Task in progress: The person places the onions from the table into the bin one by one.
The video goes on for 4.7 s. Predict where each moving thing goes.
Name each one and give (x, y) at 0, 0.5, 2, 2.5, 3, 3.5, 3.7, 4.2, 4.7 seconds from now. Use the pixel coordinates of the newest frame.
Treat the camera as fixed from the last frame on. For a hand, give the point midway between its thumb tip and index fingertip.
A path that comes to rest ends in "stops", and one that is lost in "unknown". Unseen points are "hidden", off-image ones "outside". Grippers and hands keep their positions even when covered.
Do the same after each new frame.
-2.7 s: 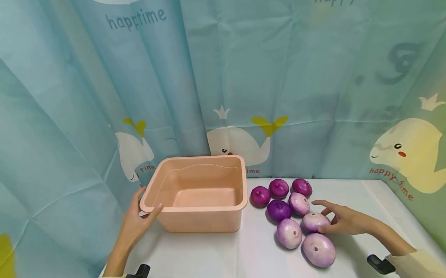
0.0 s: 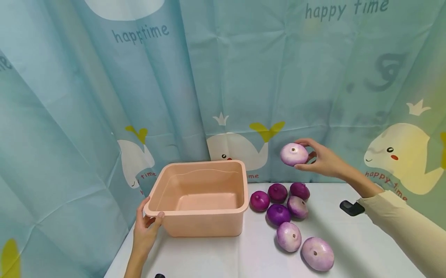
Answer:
pale purple onion: (294, 154) (248, 155) (201, 175) (212, 197) stops
right hand: (295, 156) (247, 158) (201, 180) (203, 171) (235, 164) (269, 171) (278, 175) (296, 186) (299, 191)

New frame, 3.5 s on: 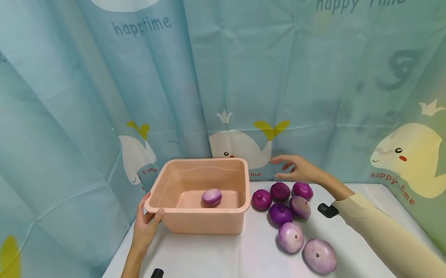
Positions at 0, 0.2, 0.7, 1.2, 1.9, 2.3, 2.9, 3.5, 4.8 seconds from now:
magenta onion: (302, 191) (302, 191) (302, 191) (302, 190) (302, 188) (303, 190) (306, 185) (307, 161) (285, 149)
right hand: (273, 171) (282, 175) (300, 186) (302, 191) (303, 189) (302, 189) (304, 185) (306, 161) (283, 150)

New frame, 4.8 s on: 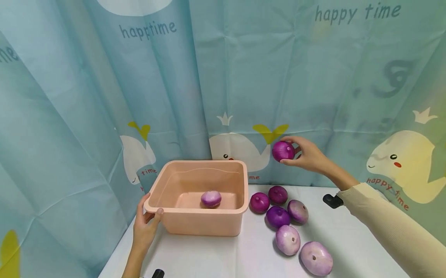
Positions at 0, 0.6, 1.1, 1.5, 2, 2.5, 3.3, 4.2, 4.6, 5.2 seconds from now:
magenta onion: (283, 151) (246, 155) (218, 161) (209, 168) (209, 182) (201, 195) stops
right hand: (281, 153) (244, 156) (216, 164) (206, 170) (203, 170) (210, 167) (258, 172) (293, 198) (297, 206) (295, 208)

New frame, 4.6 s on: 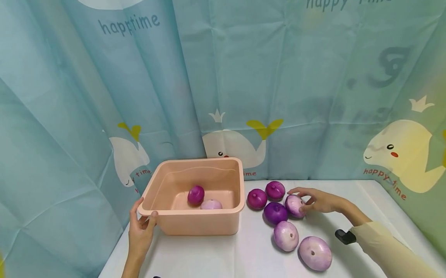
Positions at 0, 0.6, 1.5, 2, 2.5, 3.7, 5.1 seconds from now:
pale purple onion: (295, 206) (295, 207) (294, 185) (292, 165) (291, 159) (220, 160) (213, 195)
right hand: (295, 203) (293, 205) (292, 184) (290, 163) (289, 158) (216, 159) (198, 167)

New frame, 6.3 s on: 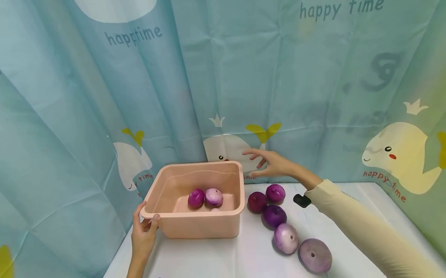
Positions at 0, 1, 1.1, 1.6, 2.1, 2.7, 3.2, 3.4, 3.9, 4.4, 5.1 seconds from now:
magenta onion: (275, 194) (275, 194) (275, 194) (274, 194) (275, 194) (275, 194) (275, 195) (278, 192) (280, 176) (280, 158) (280, 155)
right hand: (246, 166) (273, 180) (275, 182) (273, 189) (273, 192) (274, 193) (275, 194) (277, 192) (280, 176) (282, 157) (282, 154)

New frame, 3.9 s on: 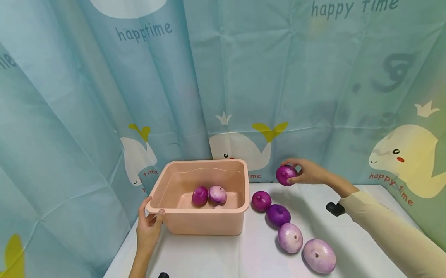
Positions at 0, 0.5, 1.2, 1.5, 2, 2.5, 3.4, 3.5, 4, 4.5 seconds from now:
magenta onion: (286, 175) (288, 157) (288, 154) (283, 153) (258, 153) (223, 163) (203, 180) (204, 181) (190, 211) (190, 211)
right hand: (285, 176) (288, 157) (288, 154) (282, 153) (256, 153) (220, 163) (200, 179) (200, 179) (199, 174) (211, 170)

